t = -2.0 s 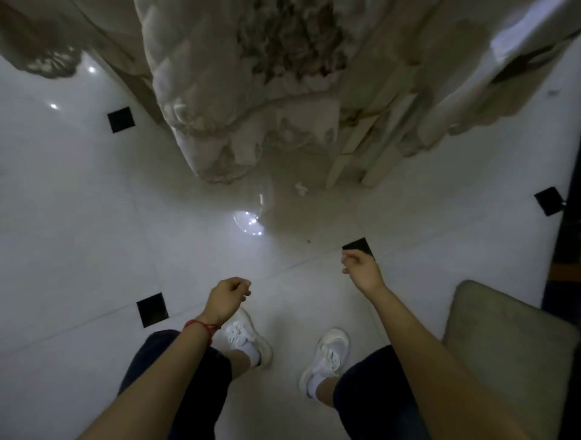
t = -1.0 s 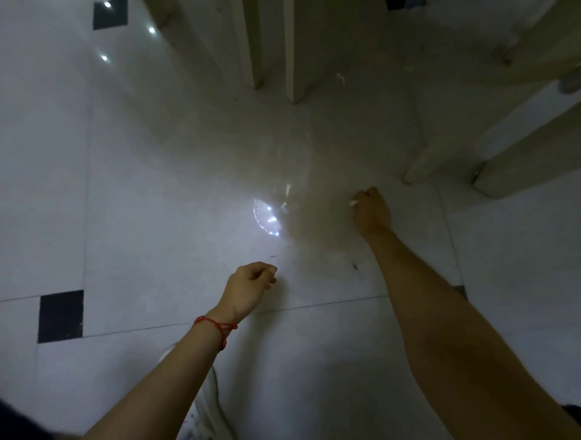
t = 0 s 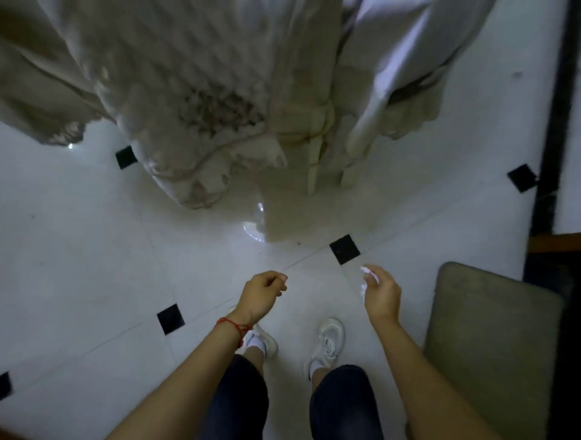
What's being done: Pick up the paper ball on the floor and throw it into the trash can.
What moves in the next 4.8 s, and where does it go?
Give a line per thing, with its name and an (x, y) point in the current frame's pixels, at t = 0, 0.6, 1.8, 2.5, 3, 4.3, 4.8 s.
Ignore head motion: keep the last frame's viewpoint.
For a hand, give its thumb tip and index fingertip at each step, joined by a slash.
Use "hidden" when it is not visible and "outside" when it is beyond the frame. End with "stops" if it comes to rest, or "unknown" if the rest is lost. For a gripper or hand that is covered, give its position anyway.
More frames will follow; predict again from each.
crumpled white paper ball: (367, 279) outside outside outside outside outside outside
left hand: (283, 275)/(288, 277) (425, 257)/(418, 265) outside outside outside outside outside
right hand: (367, 273)/(361, 269) outside outside outside outside outside outside

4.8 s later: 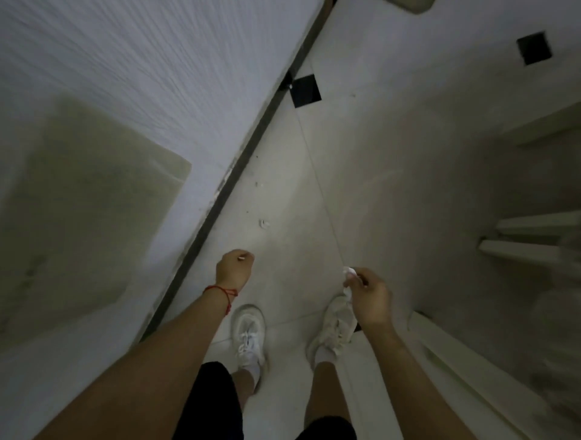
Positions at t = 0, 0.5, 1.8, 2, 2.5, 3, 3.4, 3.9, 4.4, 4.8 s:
crumpled white paper ball: (349, 278) (340, 271) (360, 411) outside outside outside hidden outside hidden outside
small crumpled white paper ball: (263, 223) (263, 223) (233, 322) (238, 409) outside outside outside hidden outside hidden
left hand: (251, 256)/(253, 259) (273, 232)/(267, 219) (236, 312)/(237, 324) (245, 399)/(245, 428) outside unknown
right hand: (348, 272)/(342, 277) (338, 261)/(335, 265) (358, 398)/(347, 394) outside outside outside unknown

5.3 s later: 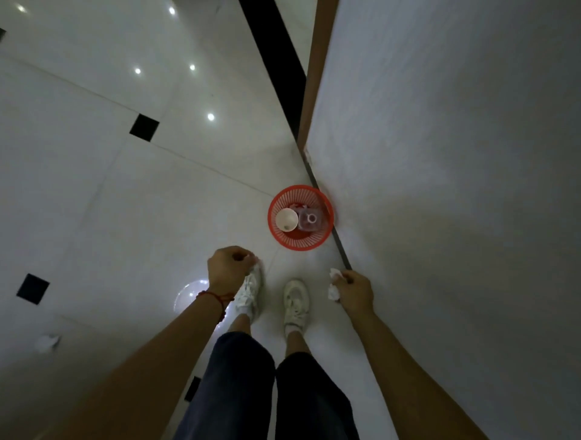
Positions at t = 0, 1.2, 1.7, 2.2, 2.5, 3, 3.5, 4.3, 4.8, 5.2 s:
large crumpled white paper ball: (47, 343) (47, 343) (47, 343) (47, 343) (47, 343) (47, 343) (47, 343) (47, 343) (47, 343) (55, 334)
left hand: (254, 258)/(255, 260) (271, 231)/(267, 232) (160, 299)/(167, 302) outside outside outside outside outside (39, 327)/(35, 326) (79, 326)/(77, 325)
right hand: (330, 274)/(329, 284) (322, 233)/(319, 241) (304, 262)/(306, 266) (139, 248)/(157, 243) (44, 194)/(73, 189) outside outside outside (19, 342)/(21, 349) (47, 334)/(53, 337)

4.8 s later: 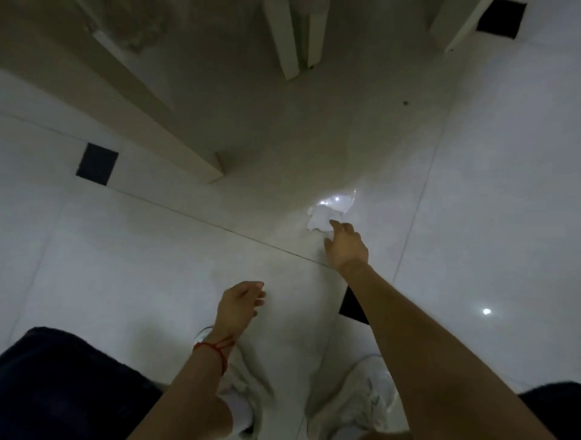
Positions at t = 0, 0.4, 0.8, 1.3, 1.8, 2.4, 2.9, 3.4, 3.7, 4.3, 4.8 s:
large crumpled white paper ball: (322, 219) (314, 229) (315, 250) outside hidden hidden hidden hidden hidden hidden outside
left hand: (259, 284)/(266, 284) (245, 262)/(252, 262) (227, 284)/(237, 283) outside unknown
right hand: (327, 236)/(333, 218) (322, 232)/(319, 224) (323, 255)/(312, 257) outside unknown

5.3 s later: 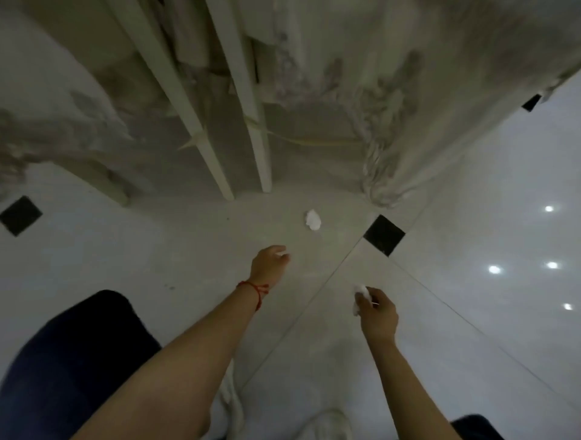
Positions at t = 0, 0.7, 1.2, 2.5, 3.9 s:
large crumpled white paper ball: (361, 297) (344, 286) (358, 284) hidden outside
oval crumpled white paper ball: (313, 220) (314, 230) (314, 250) hidden outside
left hand: (289, 255)/(286, 250) (310, 238)/(314, 229) (315, 253)/(312, 250) unknown
right hand: (358, 289)/(356, 292) (341, 283)/(342, 281) (359, 278)/(356, 278) unknown

